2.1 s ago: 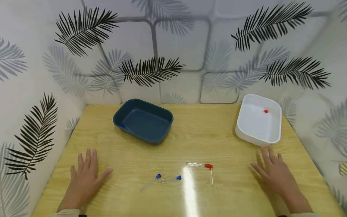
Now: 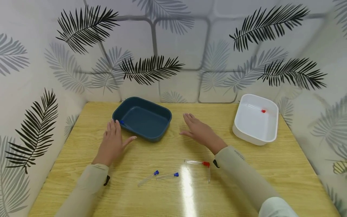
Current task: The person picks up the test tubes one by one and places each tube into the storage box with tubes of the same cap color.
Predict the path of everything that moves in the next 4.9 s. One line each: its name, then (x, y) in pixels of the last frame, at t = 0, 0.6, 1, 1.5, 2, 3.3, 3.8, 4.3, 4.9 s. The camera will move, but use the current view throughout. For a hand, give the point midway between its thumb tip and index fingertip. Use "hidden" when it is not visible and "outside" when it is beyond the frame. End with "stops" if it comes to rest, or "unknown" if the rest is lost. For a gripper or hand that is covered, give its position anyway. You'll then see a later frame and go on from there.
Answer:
dark blue storage box: (142, 119) (142, 119) (142, 118) (143, 118) (145, 122) (153, 125) (157, 127) (160, 129) (160, 132)
left hand: (132, 128) (144, 129) (145, 128) (144, 129) (144, 133) (146, 136) (148, 137) stops
right hand: (182, 123) (171, 119) (170, 119) (171, 121) (172, 128) (176, 136) (177, 136) (179, 140) (178, 145)

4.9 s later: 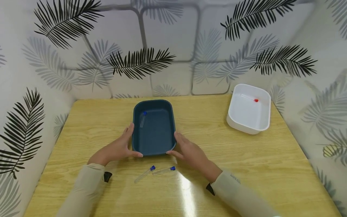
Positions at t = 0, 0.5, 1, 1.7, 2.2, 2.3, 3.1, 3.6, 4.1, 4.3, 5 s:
left hand: (141, 136) (138, 138) (138, 139) (138, 132) (168, 131) (177, 130) (224, 125) (233, 124) (233, 122) (234, 122) (230, 125)
right hand: (173, 140) (170, 143) (169, 143) (187, 133) (227, 123) (235, 120) (259, 110) (258, 104) (258, 104) (258, 103) (255, 105)

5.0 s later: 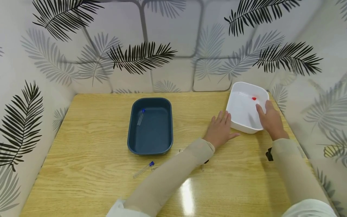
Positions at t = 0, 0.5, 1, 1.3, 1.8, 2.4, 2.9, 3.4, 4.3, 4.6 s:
white storage box: (247, 107) (241, 108) (234, 110) (229, 112) (222, 114) (213, 116) (209, 118) (207, 120) stops
left hand: (231, 123) (226, 126) (220, 131) (216, 133) (210, 136) (204, 141) (200, 143) (198, 145) (194, 146) (193, 145)
right hand: (257, 103) (251, 104) (244, 104) (238, 105) (232, 106) (223, 108) (219, 109) (217, 111) (214, 112) (213, 112)

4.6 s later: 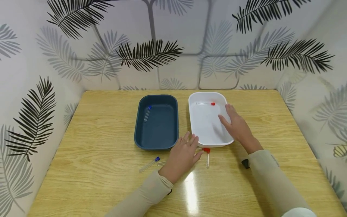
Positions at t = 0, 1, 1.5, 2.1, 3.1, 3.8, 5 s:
test tube with red cap: (208, 159) (208, 159) (208, 159) (208, 159) (209, 160) (209, 162) (234, 129)
left hand: (199, 142) (196, 127) stops
right hand: (219, 110) (239, 128) (226, 146) (212, 153) (208, 157) (208, 159) (230, 132)

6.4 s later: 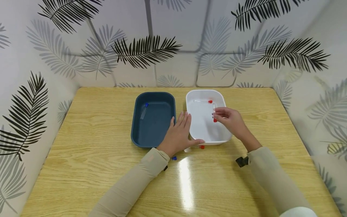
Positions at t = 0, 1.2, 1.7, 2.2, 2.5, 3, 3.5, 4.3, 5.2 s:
test tube with red cap: (214, 113) (205, 108) (202, 108) (198, 109) (198, 110) (197, 111) (195, 110) hidden hidden
right hand: (211, 113) (203, 107) (201, 107) (197, 108) (197, 110) (196, 111) (194, 111) (194, 110) (220, 98)

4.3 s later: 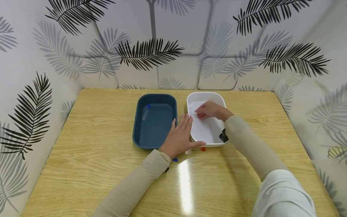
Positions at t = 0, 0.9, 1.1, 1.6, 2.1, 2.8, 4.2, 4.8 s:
right hand: (195, 112) (221, 101) (226, 110) (226, 126) (222, 130) stops

